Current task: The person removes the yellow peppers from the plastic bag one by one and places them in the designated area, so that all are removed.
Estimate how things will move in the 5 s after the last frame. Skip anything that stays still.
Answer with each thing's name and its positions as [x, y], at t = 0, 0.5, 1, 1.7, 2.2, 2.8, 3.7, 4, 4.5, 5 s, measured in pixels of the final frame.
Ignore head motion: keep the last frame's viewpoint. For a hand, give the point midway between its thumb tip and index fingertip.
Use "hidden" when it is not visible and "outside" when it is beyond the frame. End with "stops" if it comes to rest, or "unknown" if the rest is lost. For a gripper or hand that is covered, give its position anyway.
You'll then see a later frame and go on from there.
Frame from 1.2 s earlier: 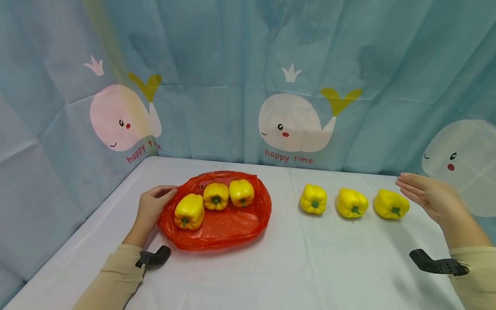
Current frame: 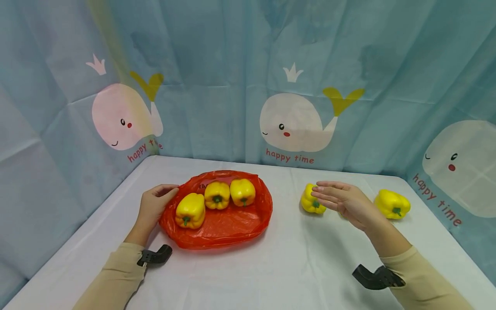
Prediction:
right hand: [315, 187] [288, 193] [261, 198] [227, 206] [208, 208] [198, 209] [198, 207] [198, 207] [197, 209] [193, 210]

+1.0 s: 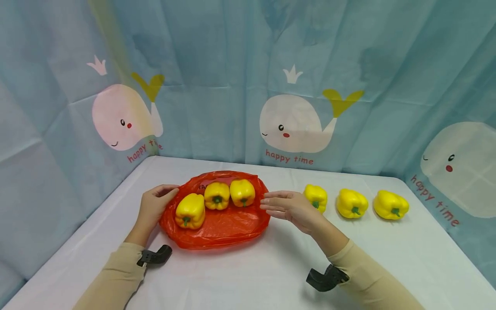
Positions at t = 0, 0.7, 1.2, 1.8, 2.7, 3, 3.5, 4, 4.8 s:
yellow bell pepper: [191, 211] [191, 211] [191, 211] [191, 211] [191, 211] [191, 210] [190, 211] [189, 213] [208, 208]
right hand: [261, 198] [227, 206] [208, 208] [198, 209] [198, 207] [198, 207] [197, 209] [193, 211] [214, 204]

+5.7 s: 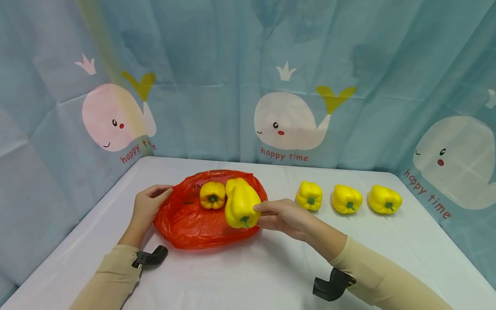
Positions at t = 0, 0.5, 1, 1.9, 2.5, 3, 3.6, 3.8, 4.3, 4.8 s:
yellow bell pepper: [243, 207] [263, 211] [285, 214] [308, 228] [315, 233] stops
right hand: [250, 209] [270, 214] [292, 217] [316, 234] [324, 239] [326, 240] [325, 240] [324, 240] [328, 224] [297, 204]

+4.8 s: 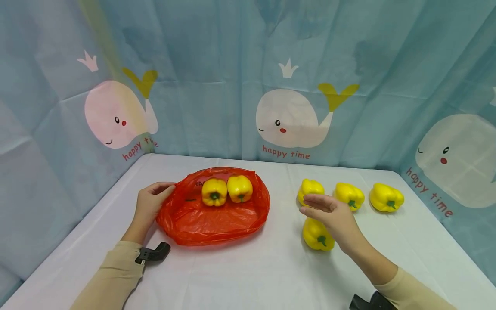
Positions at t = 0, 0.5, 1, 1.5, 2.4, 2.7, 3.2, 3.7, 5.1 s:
yellow bell pepper: [239, 189] [239, 189] [239, 189] [239, 189] [238, 187] [238, 187] [237, 187] [238, 187] [276, 192]
right hand: [299, 202] [262, 198] [246, 191] [235, 186] [230, 186] [230, 187] [229, 188] [231, 188] [274, 196]

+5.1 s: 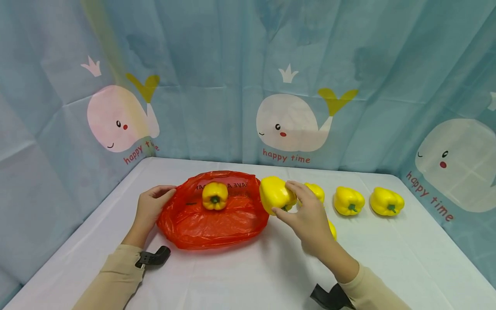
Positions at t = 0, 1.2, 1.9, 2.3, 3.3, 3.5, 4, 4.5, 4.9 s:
yellow bell pepper: [277, 195] [337, 202] [361, 218] [364, 226] [367, 236] stops
right hand: [275, 199] [339, 206] [365, 222] [366, 230] [370, 238] [370, 237] [371, 237] [371, 238] [362, 224]

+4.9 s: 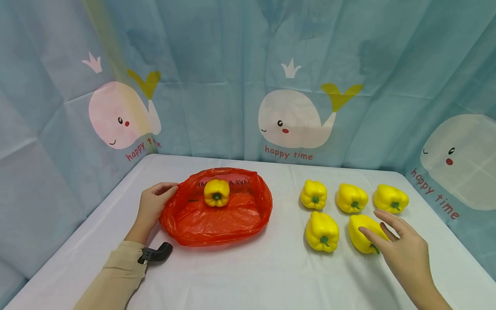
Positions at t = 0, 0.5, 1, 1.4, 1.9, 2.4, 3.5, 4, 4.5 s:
right hand: [365, 222] [303, 208] [259, 205] [240, 194] [222, 189] [214, 190] [210, 189] [213, 191] [221, 192]

